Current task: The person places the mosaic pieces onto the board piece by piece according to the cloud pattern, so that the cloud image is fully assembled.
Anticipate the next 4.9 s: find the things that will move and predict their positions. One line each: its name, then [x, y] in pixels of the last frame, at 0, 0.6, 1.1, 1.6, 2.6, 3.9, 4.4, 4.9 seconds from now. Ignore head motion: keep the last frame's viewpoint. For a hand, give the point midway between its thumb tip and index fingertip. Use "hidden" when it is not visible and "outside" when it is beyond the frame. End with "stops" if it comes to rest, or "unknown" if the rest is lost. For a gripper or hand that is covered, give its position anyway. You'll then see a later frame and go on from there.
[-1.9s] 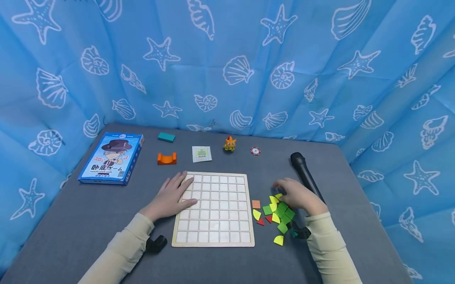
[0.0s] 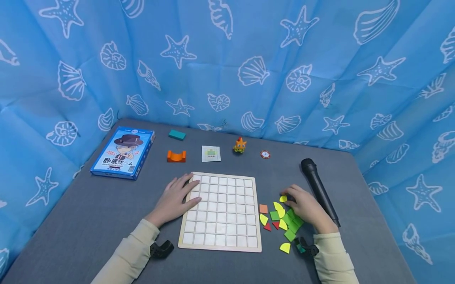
yellow quarter-circle tile: [283, 199] [259, 185] [217, 187] [213, 188] stops
right hand: [287, 199] [264, 188] [223, 187] [217, 189] [217, 189] [281, 205] [279, 204] [276, 200]

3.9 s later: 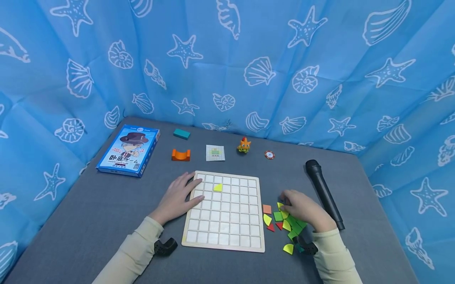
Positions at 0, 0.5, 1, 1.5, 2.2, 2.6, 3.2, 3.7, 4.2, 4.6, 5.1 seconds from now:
yellow quarter-circle tile: [280, 205] [279, 202] [277, 199] [273, 199] [272, 193] [258, 190] [237, 190] stops
right hand: [285, 206] [283, 204] [280, 200] [276, 200] [275, 196] [262, 193] [240, 192] [237, 190] [236, 191] [250, 187] [273, 207]

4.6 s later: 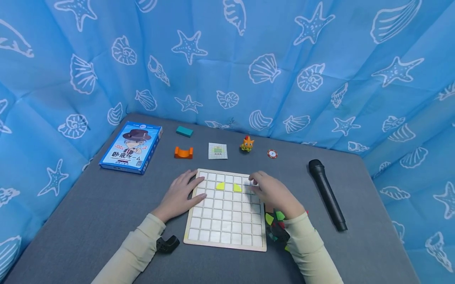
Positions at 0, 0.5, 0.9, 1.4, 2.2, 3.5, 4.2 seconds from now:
orange square tile: [269, 208] [269, 208] [267, 206] [270, 203] [254, 191] [229, 186] [229, 186]
right hand: [253, 186] [276, 206] [274, 206] [276, 206] [260, 194] [233, 189] [242, 184]

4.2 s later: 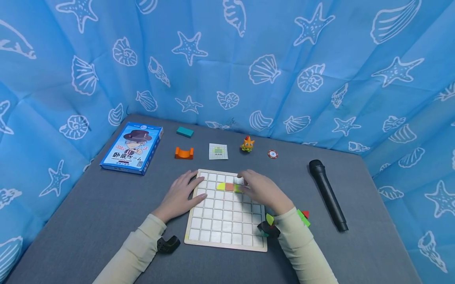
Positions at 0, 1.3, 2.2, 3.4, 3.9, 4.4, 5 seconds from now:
yellow quarter-circle tile: hidden [285, 206] [282, 202] [249, 197] [246, 197] stops
right hand: [243, 185] [288, 208] [284, 203] [252, 198] [248, 199] stops

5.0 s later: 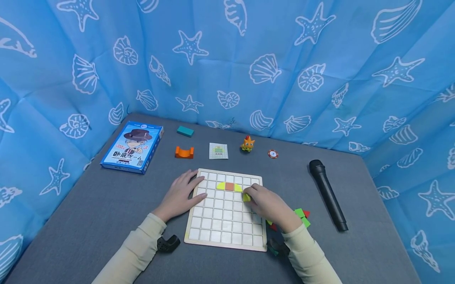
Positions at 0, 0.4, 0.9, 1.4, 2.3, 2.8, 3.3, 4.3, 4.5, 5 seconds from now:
yellow quarter-circle tile: [269, 222] [269, 222] [270, 214] [270, 209] [256, 208] [246, 210] [247, 207] stops
right hand: [249, 200] [268, 208] [272, 216] [271, 211] [259, 209] [249, 214] [253, 208] [251, 210] [251, 210] [260, 207]

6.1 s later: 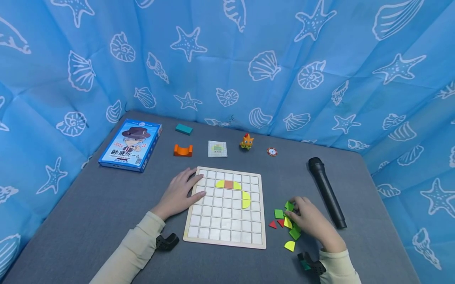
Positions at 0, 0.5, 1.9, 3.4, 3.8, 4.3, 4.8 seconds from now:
green square tile: [289, 206] [275, 196] [261, 194] [237, 193] stops
right hand: [292, 208] [279, 198] [267, 198] [241, 197] [241, 198] [247, 199] [274, 211]

